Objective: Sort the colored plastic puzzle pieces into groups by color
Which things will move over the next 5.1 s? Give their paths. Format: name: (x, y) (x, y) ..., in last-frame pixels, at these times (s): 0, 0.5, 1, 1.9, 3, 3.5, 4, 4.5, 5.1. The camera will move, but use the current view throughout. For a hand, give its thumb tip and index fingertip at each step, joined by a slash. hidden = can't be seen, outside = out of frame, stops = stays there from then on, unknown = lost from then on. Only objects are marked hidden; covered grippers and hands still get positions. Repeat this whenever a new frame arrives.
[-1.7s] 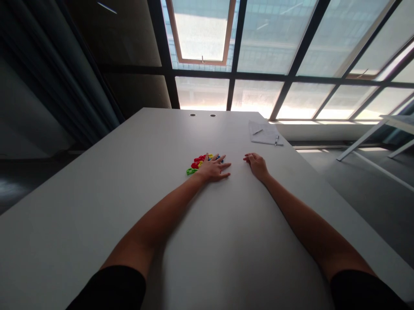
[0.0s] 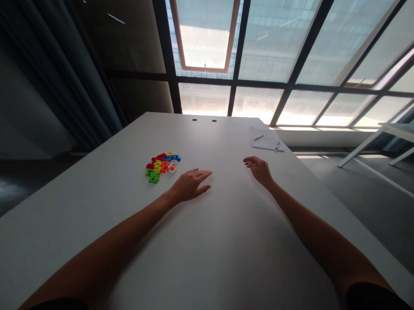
pile of colorful plastic puzzle pieces: (162, 166) (162, 166) (162, 166) (162, 166) (166, 161) (166, 162) (171, 166) (194, 174) (210, 191)
yellow plastic puzzle piece: hidden hidden hidden hidden hidden hidden hidden (198, 165) (217, 175)
left hand: (209, 185)/(212, 172) (211, 200)/(210, 179) (208, 196)/(209, 180) (207, 192)/(209, 177) (181, 163)/(177, 153) (179, 163)/(177, 156) (183, 165)/(182, 158) (204, 178)/(205, 169) (211, 173)/(212, 166)
right hand: (246, 162)/(241, 163) (222, 194)/(222, 178) (222, 193)/(222, 178) (222, 192)/(222, 178) (223, 191)/(222, 179) (224, 191)/(222, 179) (224, 191)/(223, 179) (224, 191)/(222, 178) (228, 182)/(225, 173)

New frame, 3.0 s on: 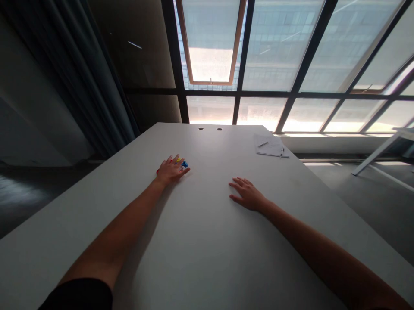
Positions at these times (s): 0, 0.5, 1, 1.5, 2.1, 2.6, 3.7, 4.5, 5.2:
pile of colorful plastic puzzle pieces: (175, 167) (174, 168) (179, 171) (200, 180) (215, 196) (214, 196) (225, 201) stops
yellow plastic puzzle piece: hidden hidden hidden (204, 171) (222, 181) (222, 181) (225, 182) (225, 185) (229, 181)
left hand: (188, 168)/(184, 159) (186, 169)/(184, 162) (190, 171)/(189, 164) (210, 183)/(211, 175) (217, 179)/(217, 171) unknown
right hand: (228, 197)/(227, 184) (229, 197)/(228, 185) (229, 197)/(228, 185) (229, 196)/(228, 184) (233, 187)/(230, 179) (232, 190)/(229, 180) (224, 197)/(223, 180) (226, 190)/(222, 188) (230, 181)/(228, 186)

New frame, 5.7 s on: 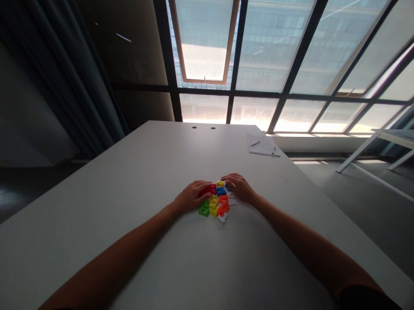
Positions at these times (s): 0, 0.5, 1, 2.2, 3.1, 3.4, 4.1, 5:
blue plastic puzzle piece: hidden hidden (231, 187) (237, 155) stops
blue plastic puzzle piece: hidden hidden hidden (233, 191) (233, 191) (233, 191) (230, 189) (239, 155)
left hand: (211, 195)/(215, 186) (212, 197)/(215, 187) (199, 183)/(202, 179) (189, 184)/(192, 180) stops
right hand: (225, 183)/(218, 184) (226, 185)/(219, 187) (233, 184)/(229, 186) (239, 157)/(240, 155) (236, 161)/(235, 156) (238, 165)/(235, 161) (234, 189)/(229, 188) (239, 159)/(239, 157)

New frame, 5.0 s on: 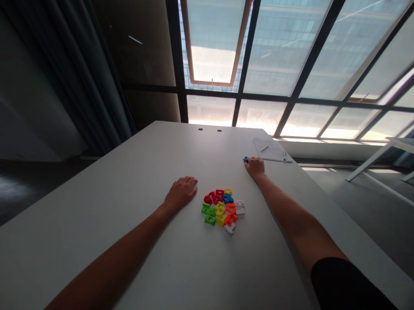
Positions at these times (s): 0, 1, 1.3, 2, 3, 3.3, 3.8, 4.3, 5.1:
blue plastic puzzle piece: (226, 198) (227, 198) (242, 189) (238, 162) (243, 160) stops
blue plastic puzzle piece: (230, 199) (230, 199) (230, 199) (230, 199) (230, 199) (230, 199) (230, 199) (229, 197) (245, 176)
right hand: (246, 163)/(246, 161) (231, 202)/(227, 203) (241, 192)/(240, 193) (239, 167)/(236, 157) (244, 163)/(239, 156) (246, 163)/(240, 156) (245, 170)/(240, 164) (232, 197)/(229, 198) (248, 178)/(244, 177)

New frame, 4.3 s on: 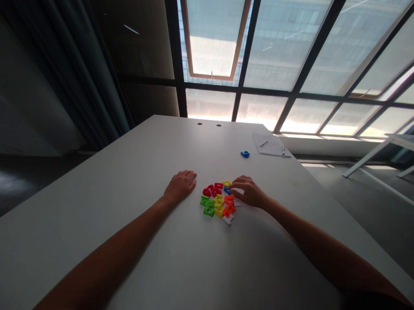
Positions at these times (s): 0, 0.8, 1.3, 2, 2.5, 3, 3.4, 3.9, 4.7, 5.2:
blue plastic puzzle piece: (228, 190) (244, 170) (236, 161) (235, 150) (242, 151) stops
yellow plastic puzzle piece: (227, 183) (227, 183) (227, 183) (227, 183) (227, 183) (227, 183) (226, 183) (239, 175) (227, 151) (226, 151)
right hand: (230, 191)/(228, 192) (247, 172)/(243, 171) (239, 163)/(234, 163) (238, 154)/(232, 153) (242, 154)/(238, 151) (247, 152)/(241, 149) (234, 182)/(225, 182) (242, 177)/(237, 176) (225, 159)/(225, 151) (229, 180)/(224, 178)

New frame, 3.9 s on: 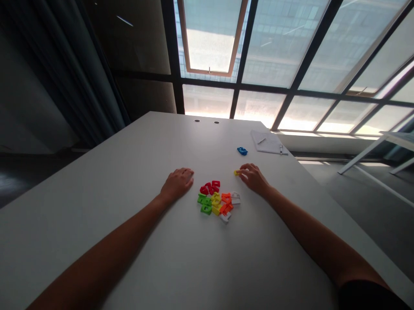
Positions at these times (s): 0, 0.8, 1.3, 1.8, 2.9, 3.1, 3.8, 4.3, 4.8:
yellow plastic puzzle piece: (237, 173) (225, 148) stops
yellow plastic puzzle piece: (216, 197) (216, 197) (216, 197) (217, 198) (231, 165) (230, 159) (230, 151) (227, 150) (225, 150)
right hand: (240, 175)/(235, 174) (223, 156)/(223, 149) (227, 178)/(222, 176) (224, 199)/(215, 199) (234, 168)/(230, 165) (233, 163)/(229, 157) (230, 156)/(228, 154) (228, 155)/(225, 152) (229, 155)/(227, 150)

